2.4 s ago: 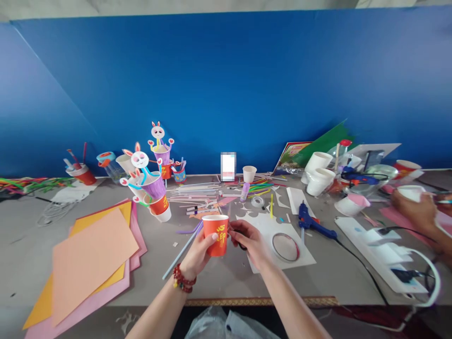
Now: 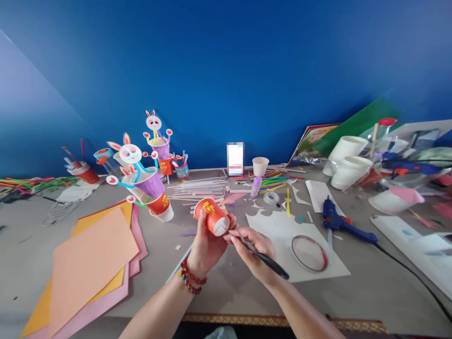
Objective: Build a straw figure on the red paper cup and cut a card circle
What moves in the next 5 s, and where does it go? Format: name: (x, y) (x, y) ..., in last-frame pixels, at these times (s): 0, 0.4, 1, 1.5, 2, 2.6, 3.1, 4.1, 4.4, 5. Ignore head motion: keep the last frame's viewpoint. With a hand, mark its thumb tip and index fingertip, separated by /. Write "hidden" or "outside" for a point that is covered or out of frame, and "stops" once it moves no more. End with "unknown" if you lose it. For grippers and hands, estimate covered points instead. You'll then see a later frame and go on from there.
black-handled scissors: (256, 252) (255, 257) (254, 256) (252, 258) (252, 258) (254, 262) (253, 272) (251, 264) (251, 264) (250, 257)
right hand: (234, 238)/(230, 236) (235, 242)/(228, 244) (234, 243)/(227, 240) (232, 243)/(226, 241) (232, 242)/(228, 242) (234, 246)/(228, 244) (235, 256)/(226, 248) (232, 246)/(225, 242) (231, 246)/(226, 244) (231, 242)/(225, 240)

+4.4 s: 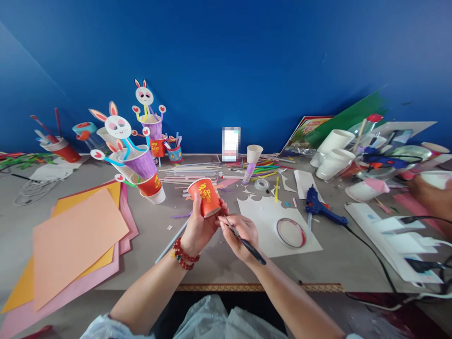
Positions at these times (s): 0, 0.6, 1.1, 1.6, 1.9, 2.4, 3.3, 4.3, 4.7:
black-handled scissors: (242, 240) (241, 235) (238, 235) (236, 237) (237, 231) (240, 231) (245, 228) (246, 221) (247, 219)
left hand: (198, 192)/(220, 200) (195, 193)/(218, 199) (191, 195)/(215, 199) (191, 196)/(213, 199) (195, 197)/(215, 198) (209, 200)/(220, 201) (210, 196)/(222, 202) (217, 202)/(226, 198) (221, 205)/(224, 198)
right hand: (224, 225)/(219, 223) (224, 222)/(218, 219) (221, 223)/(216, 220) (221, 224)/(215, 222) (220, 220)/(216, 217) (225, 219)/(220, 221) (229, 217)/(224, 217) (234, 210)/(232, 216) (236, 206)/(236, 213)

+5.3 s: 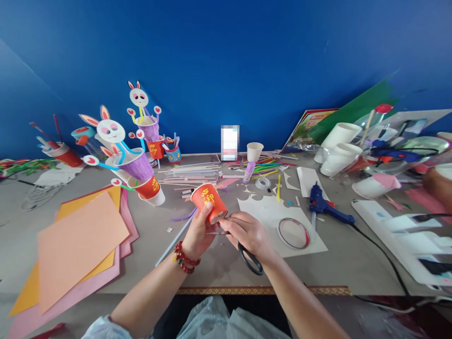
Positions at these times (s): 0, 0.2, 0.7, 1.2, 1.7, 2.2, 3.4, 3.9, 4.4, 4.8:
black-handled scissors: (242, 248) (248, 233) (244, 228) (245, 240) (244, 236) (248, 223) (251, 235) (251, 231) (249, 231) (248, 224)
left hand: (211, 201)/(217, 211) (209, 199)/(222, 210) (213, 202)/(226, 200) (214, 201)/(224, 203) (213, 205)/(220, 202) (216, 210)/(218, 203) (211, 207)/(222, 202) (216, 209)/(226, 209) (210, 203)/(225, 200) (213, 207)/(229, 202)
right hand: (228, 228)/(215, 225) (228, 222)/(223, 223) (227, 217)/(223, 218) (228, 226)/(221, 228) (226, 222)/(222, 227) (234, 213)/(233, 218) (232, 219)/(231, 226) (231, 217)/(231, 224) (230, 219)/(230, 228) (232, 211)/(231, 221)

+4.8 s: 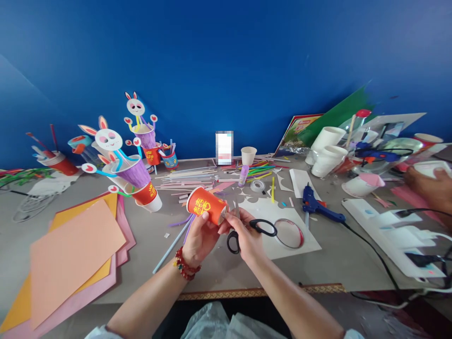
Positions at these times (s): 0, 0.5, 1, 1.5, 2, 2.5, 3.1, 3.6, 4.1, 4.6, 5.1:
black-handled scissors: (242, 225) (243, 228) (240, 233) (242, 226) (240, 234) (241, 224) (239, 235) (240, 230) (240, 223) (245, 237) (245, 228)
left hand: (208, 210)/(224, 205) (206, 211)/(219, 201) (206, 207)/(219, 203) (207, 211)/(219, 201) (207, 209)/(216, 207) (210, 214)/(223, 207) (204, 209)/(219, 205) (206, 211)/(218, 208) (208, 210)/(219, 201) (200, 201)/(216, 199) (205, 210)/(217, 202)
right hand: (227, 213)/(226, 223) (226, 216)/(224, 222) (222, 222)/(220, 231) (225, 215)/(224, 224) (224, 221)/(221, 230) (226, 212)/(226, 222) (223, 221)/(224, 230) (222, 218)/(218, 225) (228, 213)/(225, 222) (229, 223)/(226, 233) (227, 217)/(229, 230)

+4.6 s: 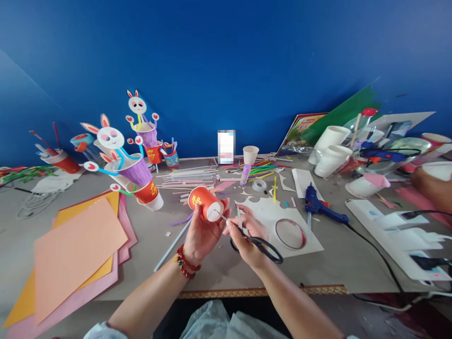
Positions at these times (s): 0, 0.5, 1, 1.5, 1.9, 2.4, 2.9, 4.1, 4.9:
red paper cup: (206, 203) (207, 204) (204, 202) (204, 202) (205, 203) (205, 204) (201, 203) (171, 241) (196, 267)
black-handled scissors: (247, 237) (247, 228) (250, 225) (254, 237) (247, 236) (245, 228) (248, 231) (239, 229) (242, 236)
purple and light blue straw bundle: (183, 231) (183, 231) (183, 231) (183, 231) (183, 231) (183, 231) (183, 231) (183, 231) (196, 233)
left hand: (201, 201)/(217, 199) (207, 209)/(219, 201) (204, 204)/(214, 197) (197, 200)/(214, 196) (202, 204)/(214, 199) (208, 212)/(212, 197) (198, 205)/(205, 196) (174, 245)/(178, 227) (195, 297)/(200, 253)
right hand: (231, 222)/(228, 232) (229, 216)/(231, 230) (233, 213)/(233, 223) (236, 221)/(234, 230) (230, 222)/(231, 235) (232, 215)/(233, 223) (230, 217)/(229, 218) (222, 223)/(218, 226) (201, 230)/(205, 231)

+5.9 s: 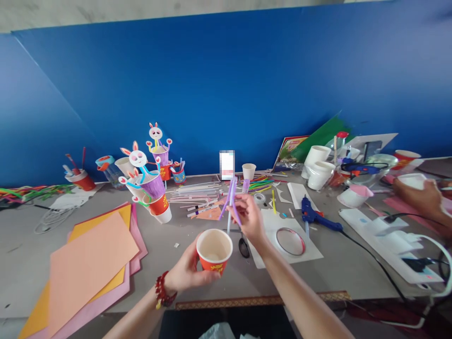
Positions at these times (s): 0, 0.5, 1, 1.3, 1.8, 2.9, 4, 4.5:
red paper cup: (214, 252) (227, 247) (220, 240) (221, 242) (220, 241) (219, 240) stops
purple and light blue straw bundle: (231, 202) (236, 186) (208, 178) (207, 174) (206, 172) (208, 171) (211, 178) (212, 180)
left hand: (217, 274)/(218, 237) (228, 268)/(228, 232) (222, 259)/(219, 226) (222, 261)/(220, 226) (221, 261)/(219, 225) (221, 256)/(218, 224) stops
right hand: (229, 208)/(235, 200) (239, 216)/(252, 201) (226, 230)/(222, 221) (226, 226)/(221, 217) (225, 227)/(220, 218) (226, 228)/(221, 219) (221, 229)/(217, 229) (223, 227)/(218, 228)

